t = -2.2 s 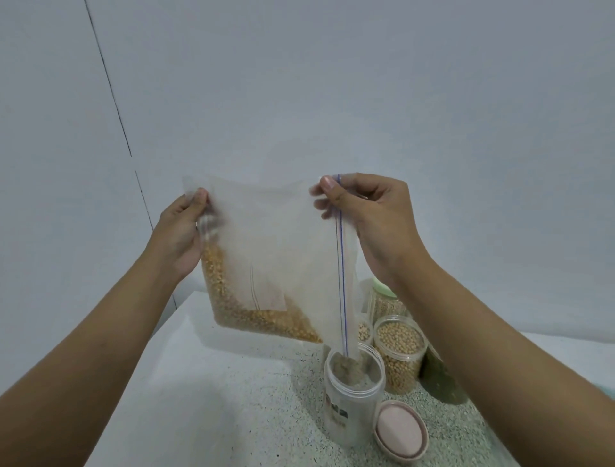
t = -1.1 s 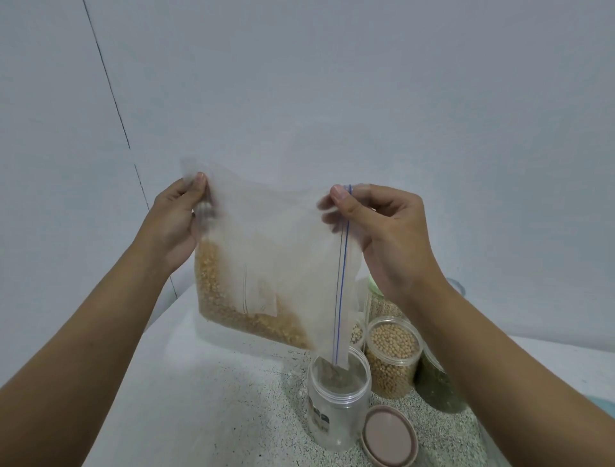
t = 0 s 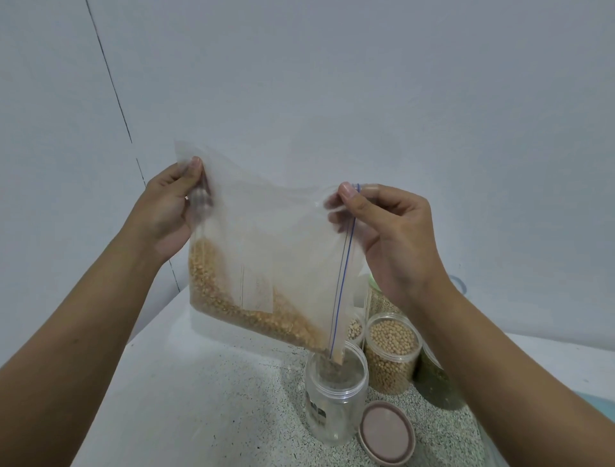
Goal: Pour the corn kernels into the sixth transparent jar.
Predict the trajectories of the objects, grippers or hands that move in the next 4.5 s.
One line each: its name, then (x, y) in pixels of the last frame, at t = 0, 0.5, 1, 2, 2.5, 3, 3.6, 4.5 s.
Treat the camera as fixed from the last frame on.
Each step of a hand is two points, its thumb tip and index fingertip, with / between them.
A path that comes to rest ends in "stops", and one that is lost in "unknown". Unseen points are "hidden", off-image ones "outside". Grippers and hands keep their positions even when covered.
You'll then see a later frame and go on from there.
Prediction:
left hand: (201, 163)/(216, 166) (200, 156)/(215, 160) (202, 158)/(218, 163) (200, 150)/(215, 161) (199, 144)/(212, 157) (198, 141)/(212, 153) stops
right hand: (347, 193)/(336, 205) (352, 195)/(342, 206) (356, 197)/(348, 212) (356, 193)/(350, 207) (358, 191)/(354, 205) (361, 189)/(355, 202) (359, 189)/(355, 202) (363, 185)/(360, 200)

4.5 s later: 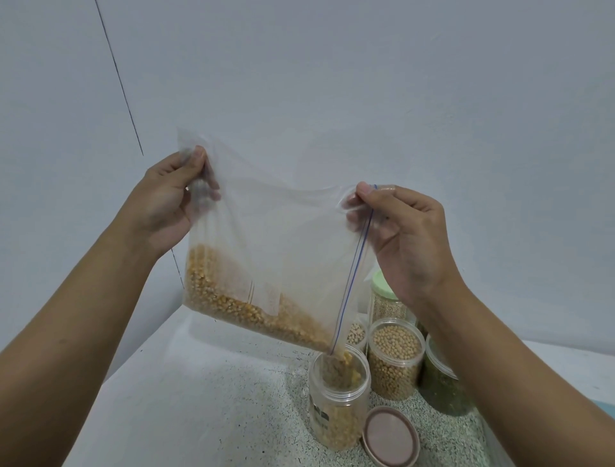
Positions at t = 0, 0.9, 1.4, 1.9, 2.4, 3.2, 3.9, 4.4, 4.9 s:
clear zip bag of corn kernels: (275, 255) (279, 257) (279, 257) (274, 259) (270, 258) (261, 255) (261, 251) (271, 250) (276, 251)
left hand: (206, 152)/(216, 164) (215, 153)/(226, 167) (212, 151)/(222, 166) (202, 151)/(213, 164) (201, 149)/(212, 162) (193, 143)/(205, 155) (195, 139)/(205, 152) (205, 138)/(215, 154) (212, 139)/(221, 155)
right hand: (359, 193)/(355, 207) (363, 201)/(360, 213) (364, 198)/(362, 210) (357, 200)/(356, 214) (352, 199)/(350, 212) (342, 196)/(339, 211) (342, 194)/(338, 206) (358, 192)/(352, 206) (366, 194)/(360, 209)

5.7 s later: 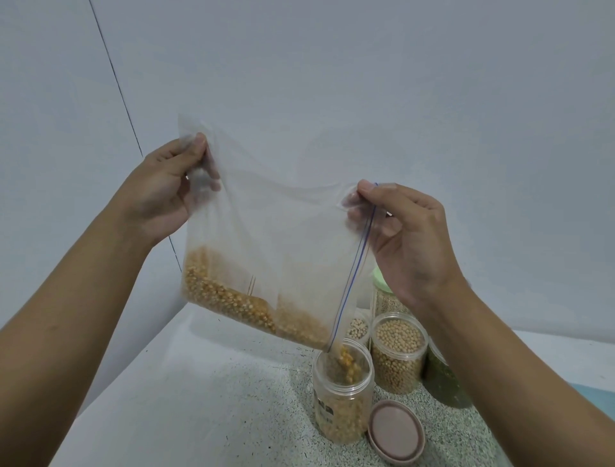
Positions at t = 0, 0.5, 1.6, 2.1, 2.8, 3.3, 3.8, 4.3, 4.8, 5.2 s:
clear zip bag of corn kernels: (274, 248) (269, 250) (271, 250) (270, 248) (273, 246) (274, 248) (282, 246) (285, 243) (287, 241) (290, 241)
left hand: (207, 140)/(218, 154) (202, 140)/(212, 155) (203, 140)/(214, 153) (203, 137)/(213, 148) (207, 134)/(218, 148) (210, 137)/(220, 149) (220, 136)/(227, 155) (224, 132)/(231, 154) (227, 129)/(233, 151) (229, 128)/(235, 151)
right hand: (360, 190)/(355, 202) (357, 193)/(350, 206) (358, 193)/(352, 205) (359, 192)/(349, 203) (364, 191)/(355, 202) (364, 192)/(353, 204) (372, 193)/(363, 204) (378, 192)/(367, 204) (383, 192)/(372, 201) (388, 191)/(377, 201)

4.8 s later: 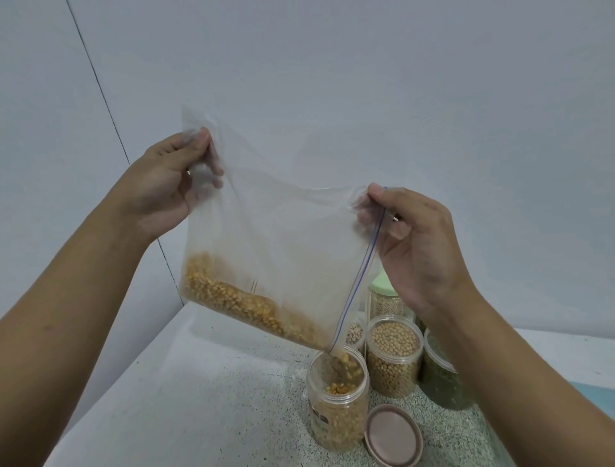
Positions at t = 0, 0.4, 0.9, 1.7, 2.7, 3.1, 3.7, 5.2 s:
clear zip bag of corn kernels: (277, 247) (279, 247) (274, 249) (264, 249) (267, 246) (272, 244) (277, 246) (272, 253)
left hand: (211, 133)/(218, 155) (213, 132)/(220, 155) (207, 133)/(213, 157) (195, 128)/(202, 152) (201, 126)/(208, 151) (208, 126)/(213, 151) (213, 127)/(221, 151) (205, 125)/(216, 150)
right hand: (373, 194)/(362, 203) (378, 192)/(367, 204) (377, 195)/(365, 206) (367, 194)/(358, 206) (368, 194)/(362, 205) (374, 196)/(367, 206) (381, 198)/(372, 208) (378, 202)/(380, 210)

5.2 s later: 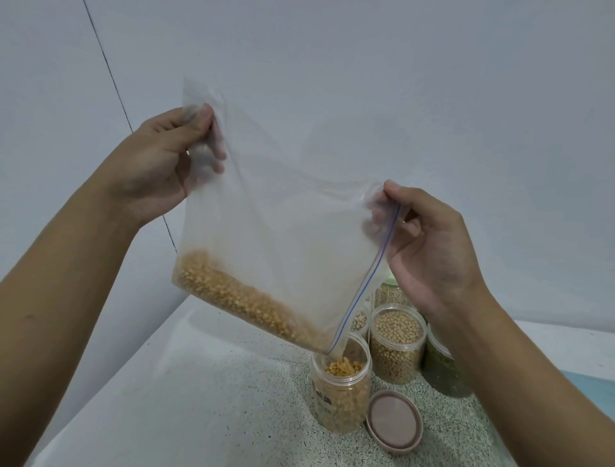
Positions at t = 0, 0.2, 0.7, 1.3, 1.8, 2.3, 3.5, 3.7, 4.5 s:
clear zip bag of corn kernels: (278, 238) (276, 237) (275, 233) (290, 232) (298, 237) (293, 238) (277, 234) (283, 233) (304, 240)
left hand: (214, 111)/(224, 136) (213, 111)/(223, 136) (214, 107)/(222, 135) (231, 111)/(237, 138) (241, 117)/(247, 141) (233, 116)/(242, 142) (220, 108)/(230, 135) (227, 110)/(236, 138) (246, 115)/(254, 145)
right hand: (383, 189)/(384, 197) (379, 190)/(382, 197) (376, 187)/(380, 195) (389, 188)/(393, 195) (403, 196)/(405, 202) (399, 195)/(404, 202) (381, 195)/(387, 199) (386, 195)/(394, 200) (409, 202)/(420, 207)

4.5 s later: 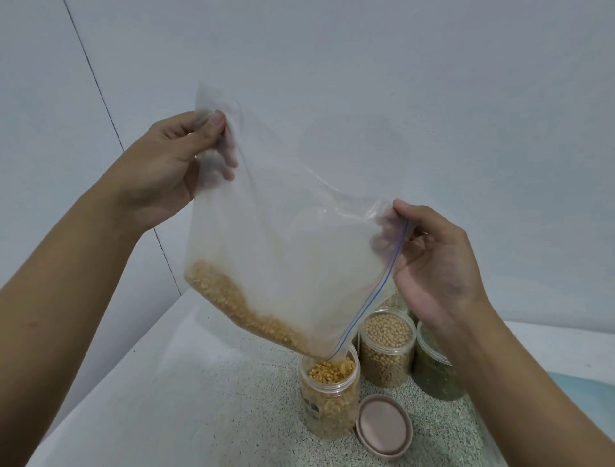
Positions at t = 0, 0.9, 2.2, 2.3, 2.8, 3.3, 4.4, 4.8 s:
clear zip bag of corn kernels: (286, 246) (272, 267) (269, 240) (271, 240) (276, 242) (268, 242) stops
left hand: (225, 117)/(234, 148) (189, 149)/(197, 186) (220, 116)/(225, 152) (223, 115)/(222, 150) (227, 121)/(210, 157) (227, 112)/(221, 150) (231, 116)/(217, 152) (241, 112)/(227, 145)
right hand: (393, 206)/(403, 211) (373, 211)/(381, 217) (394, 204)/(406, 209) (397, 202)/(406, 206) (403, 205)/(416, 210) (394, 210)/(410, 216) (394, 204)/(387, 221) (397, 205)/(394, 220)

